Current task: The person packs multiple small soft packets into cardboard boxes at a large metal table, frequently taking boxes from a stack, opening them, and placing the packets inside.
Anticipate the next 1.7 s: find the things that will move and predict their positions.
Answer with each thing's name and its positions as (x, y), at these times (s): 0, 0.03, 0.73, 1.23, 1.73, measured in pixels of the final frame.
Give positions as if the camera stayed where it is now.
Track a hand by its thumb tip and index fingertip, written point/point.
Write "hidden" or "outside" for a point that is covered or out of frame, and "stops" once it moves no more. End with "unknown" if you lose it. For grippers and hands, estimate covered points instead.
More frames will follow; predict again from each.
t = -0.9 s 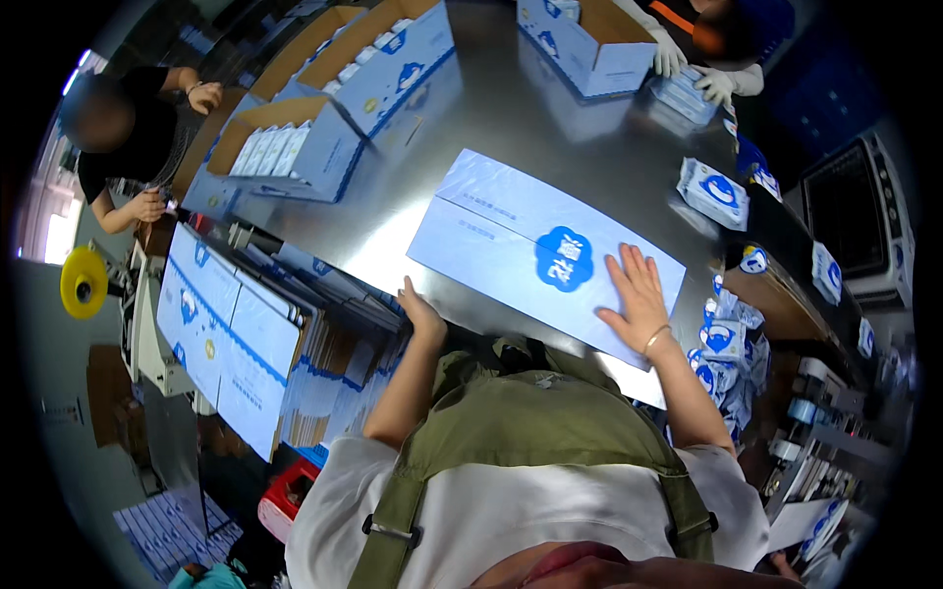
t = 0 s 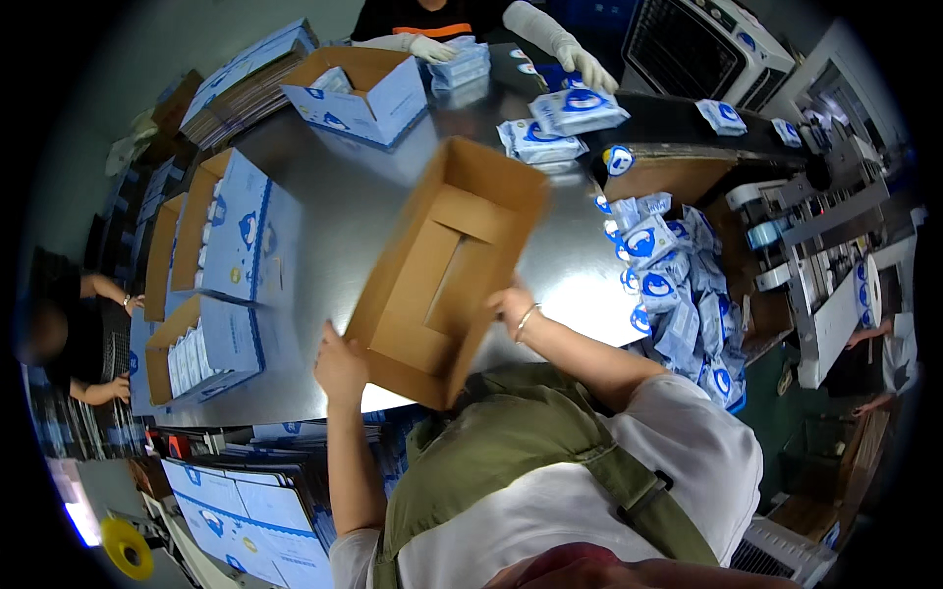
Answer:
light blue cardboard box with brown interior: (441, 274) (431, 278) (387, 261) (380, 278) (395, 268)
white and blue soft packet: (722, 116) (722, 116) (722, 116) (583, 39) (534, 131)
left hand: (352, 339)/(331, 318) (342, 344)/(324, 330) (311, 323)/(300, 326) (309, 338)/(298, 343) (316, 324)/(306, 332)
right hand: (483, 298)/(491, 261) (472, 303)/(480, 269) (475, 287)/(483, 286) (582, 127)/(557, 101) (567, 215)/(566, 185)

